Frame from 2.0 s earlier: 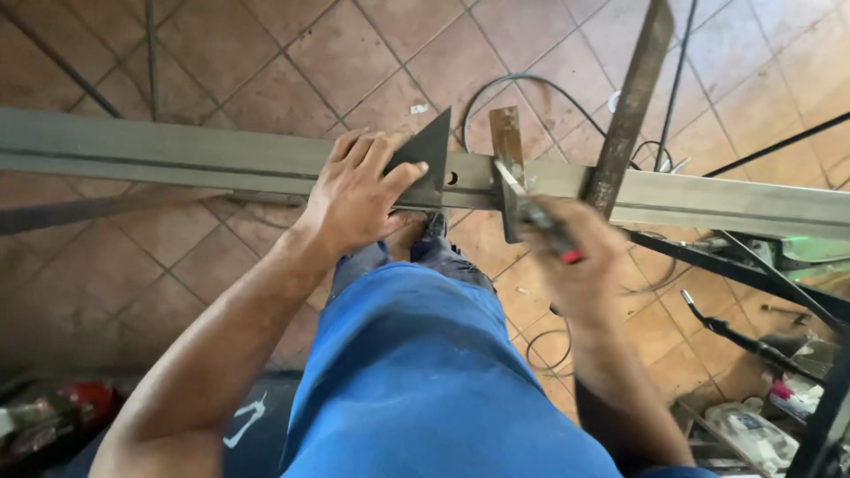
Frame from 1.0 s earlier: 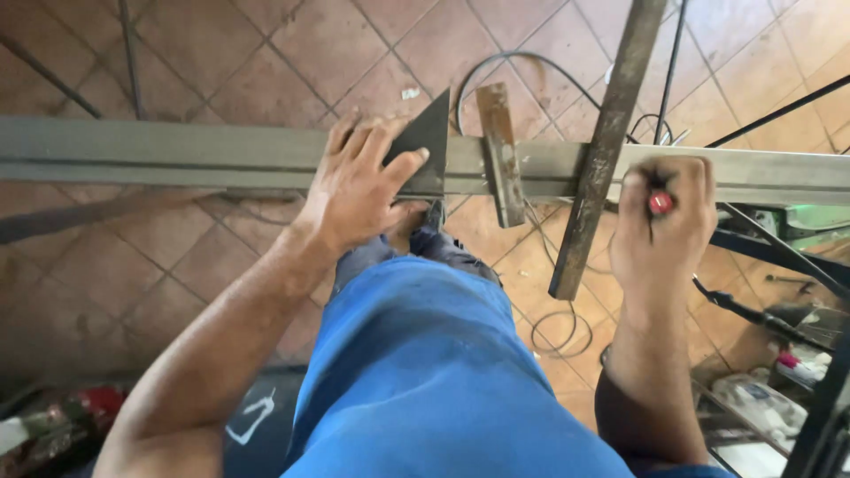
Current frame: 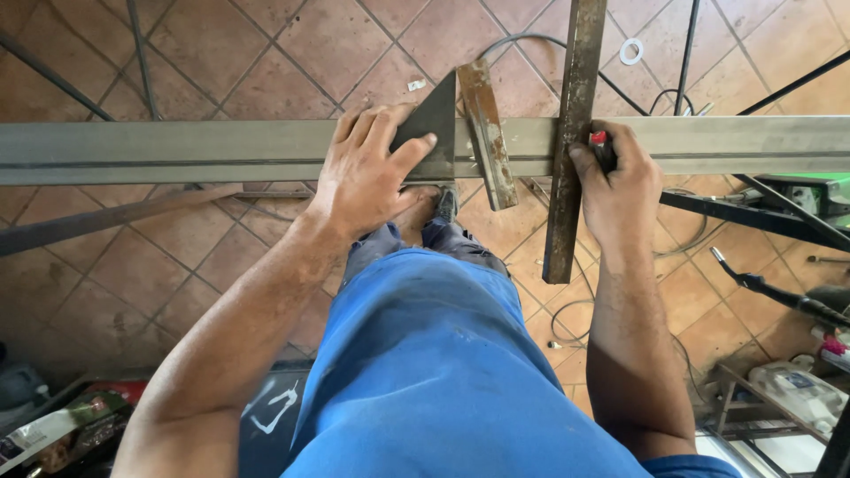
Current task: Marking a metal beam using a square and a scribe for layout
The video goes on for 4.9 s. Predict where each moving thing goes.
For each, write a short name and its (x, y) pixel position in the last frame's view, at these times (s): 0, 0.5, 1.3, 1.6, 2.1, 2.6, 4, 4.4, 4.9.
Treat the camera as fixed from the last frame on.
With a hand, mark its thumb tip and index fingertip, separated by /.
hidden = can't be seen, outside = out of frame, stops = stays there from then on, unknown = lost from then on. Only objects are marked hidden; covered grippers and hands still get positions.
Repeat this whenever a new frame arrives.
dark triangular metal square: (430, 133) (430, 132) (434, 132) (435, 129) (441, 118) (446, 116) (453, 117) (433, 135) (415, 134)
scribe with black and red handle: (600, 146) (600, 145) (525, 140) (520, 139) (520, 140) (572, 145) (614, 204) (485, 166) (630, 170)
short rusty angle iron: (486, 135) (486, 135) (473, 136) (470, 135) (470, 137) (470, 135) (475, 133) (470, 131) (605, 142)
long rusty metal bar: (576, 119) (574, 119) (498, 114) (495, 114) (503, 113) (507, 113) (516, 115) (509, 111) (634, 112)
left hand: (429, 192)/(428, 141) (431, 191)/(429, 140) (436, 187)/(430, 142) (437, 185)/(433, 147) (434, 156)/(498, 127) (424, 163)/(495, 135) (451, 154)/(506, 128) (439, 192)/(431, 142) (417, 190)/(408, 140)
right hand: (571, 148)/(587, 122) (568, 147)/(585, 122) (499, 146)/(508, 119) (492, 144)/(504, 122) (493, 148)/(509, 127) (555, 142)/(545, 134) (557, 207)/(567, 183) (458, 182)/(486, 104) (589, 173)/(631, 115)

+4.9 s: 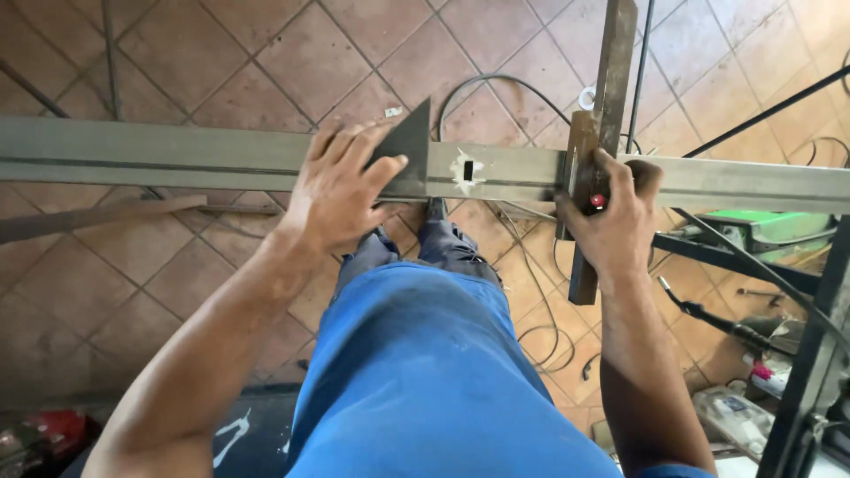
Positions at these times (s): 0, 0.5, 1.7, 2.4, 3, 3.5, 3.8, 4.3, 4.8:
dark triangular metal square: (406, 154) (402, 157) (422, 158) (477, 155) stops
scribe with black and red handle: (598, 200) (515, 207) (686, 223) (627, 205) (563, 205) (553, 183) (550, 174) stops
short rusty angle iron: (576, 174) (583, 169) (583, 169) (589, 170) (549, 174) (537, 166) (530, 165) (515, 166) (515, 165)
long rusty metal bar: (604, 149) (615, 127) (615, 127) (634, 147) (621, 148) stops
left hand: (404, 207)/(400, 159) (409, 205)/(398, 136) (426, 213)/(421, 138) (478, 208)/(479, 142) (476, 204)/(479, 153) (477, 202)/(476, 151) (472, 202)/(477, 152) stops
right hand: (561, 201)/(599, 151) (497, 222)/(513, 197) (661, 202)/(664, 207) (592, 209)/(610, 155) (545, 205)/(546, 163) (531, 187)/(541, 138) (528, 180)/(535, 130) (519, 184)/(535, 126) (519, 175)/(541, 123)

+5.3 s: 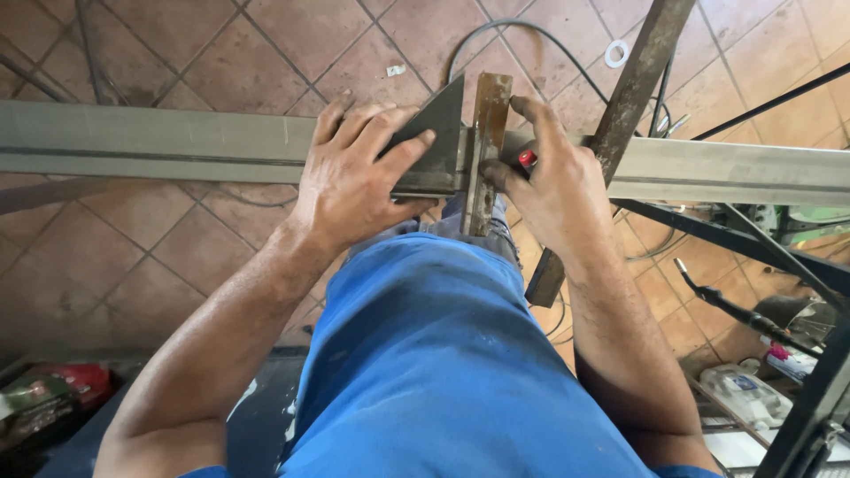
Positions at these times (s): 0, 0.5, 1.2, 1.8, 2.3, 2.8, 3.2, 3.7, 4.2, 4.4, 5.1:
dark triangular metal square: (433, 142) (437, 142) (437, 142) (441, 134) (446, 126) (446, 127) (446, 128) (444, 127) (439, 138) (437, 141) (432, 142)
scribe with black and red handle: (526, 158) (526, 158) (525, 157) (512, 158) (634, 204) (567, 183) (533, 175) (623, 259) (556, 183) (502, 183) (686, 192)
short rusty angle iron: (485, 154) (485, 153) (485, 153) (477, 154) (483, 149) (485, 154) (484, 153) (482, 157) (473, 163) (469, 161) (669, 158)
left hand: (429, 198)/(430, 138) (445, 195)/(429, 132) (446, 196)/(429, 134) (433, 178)/(439, 156) (431, 192)/(480, 149) (429, 188)/(478, 154) (431, 187)/(479, 153) (430, 190)/(479, 153) (416, 196)/(429, 164) (421, 201)/(425, 164) (417, 200)/(425, 152)
right hand: (485, 167)/(517, 101) (481, 169)/(520, 102) (482, 168)/(516, 105) (483, 169)/(498, 106) (696, 134)/(660, 162) (555, 180)/(573, 173) (526, 180)/(540, 177) (598, 254)/(605, 241) (512, 161)/(560, 151) (471, 179)/(505, 143) (649, 179)/(688, 179)

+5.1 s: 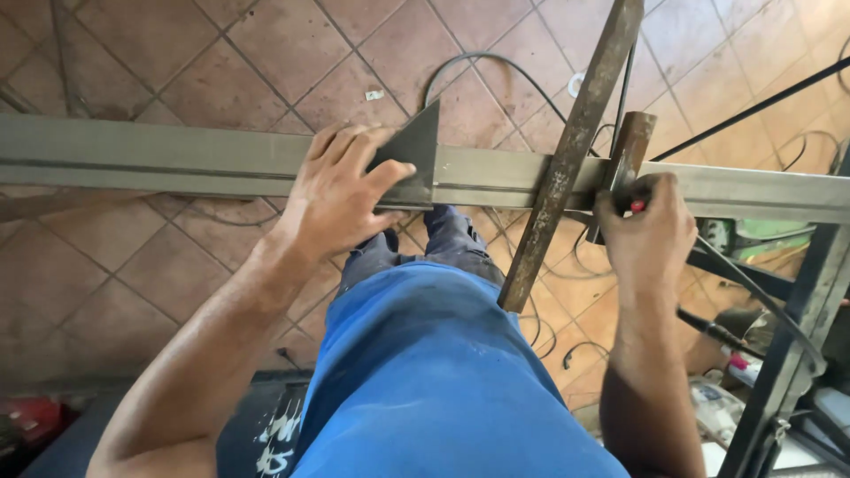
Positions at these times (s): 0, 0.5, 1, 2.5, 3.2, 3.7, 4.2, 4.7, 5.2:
dark triangular metal square: (412, 159) (414, 160) (413, 157) (444, 161) (445, 160) (446, 162) (449, 155) (446, 145) (458, 140)
scribe with black and red handle: (636, 206) (558, 204) (490, 218) (658, 189) (659, 189) (622, 194) (565, 189) (534, 182) (543, 179)
short rusty angle iron: (620, 177) (614, 166) (614, 166) (622, 173) (622, 173) (593, 178) (540, 169) (506, 166) (511, 166)
long rusty metal bar: (572, 149) (572, 149) (572, 149) (572, 149) (572, 149) (572, 162) (517, 156) (479, 155) (493, 151)
left hand: (398, 212)/(406, 167) (414, 210)/(407, 167) (414, 198)/(405, 166) (437, 214)/(445, 166) (439, 215)/(444, 167) (434, 217)/(443, 167) (442, 210)/(450, 172) (409, 237)/(450, 167) (445, 202)/(499, 174)
right hand: (605, 195)/(637, 195) (576, 203)/(570, 191) (482, 220)/(499, 226) (627, 181)/(650, 164) (626, 180)/(647, 165) (599, 181)/(609, 166) (540, 180)/(554, 148) (502, 180)/(516, 150) (510, 175)/(521, 156)

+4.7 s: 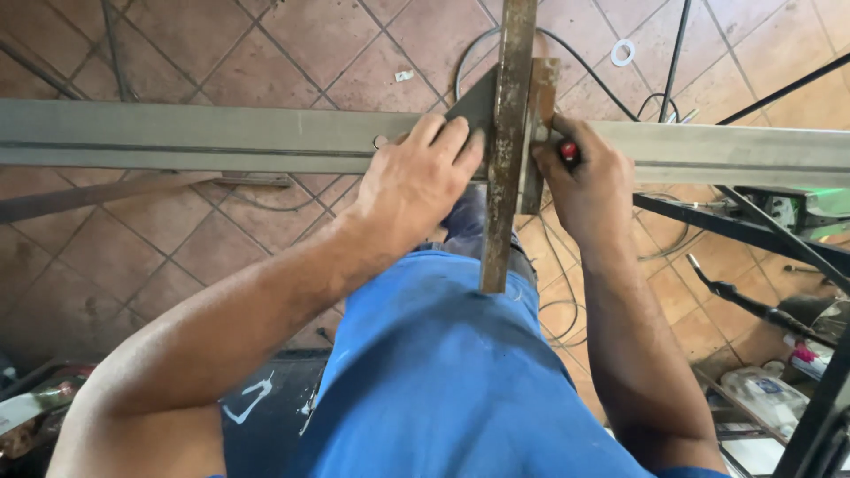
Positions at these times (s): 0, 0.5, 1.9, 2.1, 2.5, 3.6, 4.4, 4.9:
dark triangular metal square: (473, 116) (485, 110) (484, 110) (489, 111) (487, 106) (467, 134) (467, 139) (488, 137)
scribe with black and red handle: (568, 151) (578, 148) (597, 175) (617, 255) (604, 197) (656, 178) (588, 208) (783, 200)
short rusty angle iron: (538, 135) (544, 136) (546, 137) (550, 137) (549, 132) (664, 139) (684, 140) (684, 140)
long rusty metal bar: (507, 125) (522, 118) (518, 120) (522, 122) (521, 117) (639, 116) (643, 122) (643, 122)
left hand: (436, 214)/(477, 138) (472, 176)/(530, 144) (442, 199)/(534, 137) (452, 188)/(537, 136) (456, 181)/(538, 134) (451, 190)/(464, 137) (458, 189)/(467, 126) (476, 185)/(492, 126)
right hand: (533, 151)/(548, 118) (542, 145)/(553, 124) (581, 186)/(591, 184) (593, 259)/(604, 253) (587, 204)/(596, 191) (612, 181)/(665, 120) (559, 198)/(569, 194) (752, 161)/(736, 172)

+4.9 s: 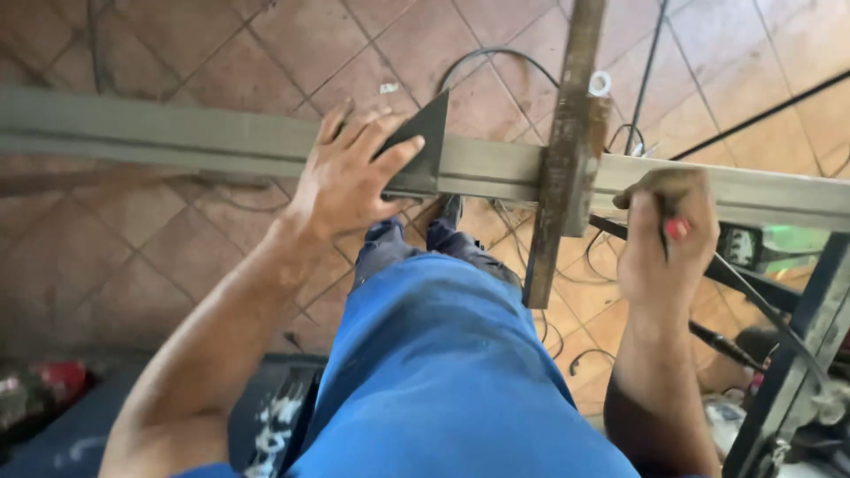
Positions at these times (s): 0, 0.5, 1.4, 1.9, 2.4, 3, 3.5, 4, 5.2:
dark triangular metal square: (421, 149) (460, 151) (463, 151) (464, 149) (465, 146) (472, 137) (472, 135) (472, 129) (489, 138)
scribe with black and red handle: (673, 224) (640, 175) (636, 177) (636, 176) (599, 176) (547, 166) (597, 175) (576, 193) (589, 200)
short rusty angle iron: (587, 166) (590, 164) (589, 163) (589, 162) (581, 163) (526, 155) (529, 155) (524, 154) (537, 158)
long rusty metal bar: (563, 146) (563, 146) (563, 146) (563, 146) (555, 148) (502, 140) (510, 137) (506, 135) (522, 146)
left hand: (412, 194)/(421, 138) (453, 198)/(470, 143) (457, 199)/(475, 147) (457, 201)/(473, 150) (445, 200)/(466, 161) (463, 184)/(470, 156) (451, 190)/(530, 165) (454, 194)/(517, 171) (474, 174)/(532, 162)
right hand: (648, 187)/(635, 196) (613, 166)/(619, 160) (611, 168)/(616, 165) (607, 168)/(614, 163) (565, 182)/(592, 158) (512, 172)/(540, 157) (585, 177)/(580, 163) (564, 191)/(576, 179) (575, 195)/(598, 152)

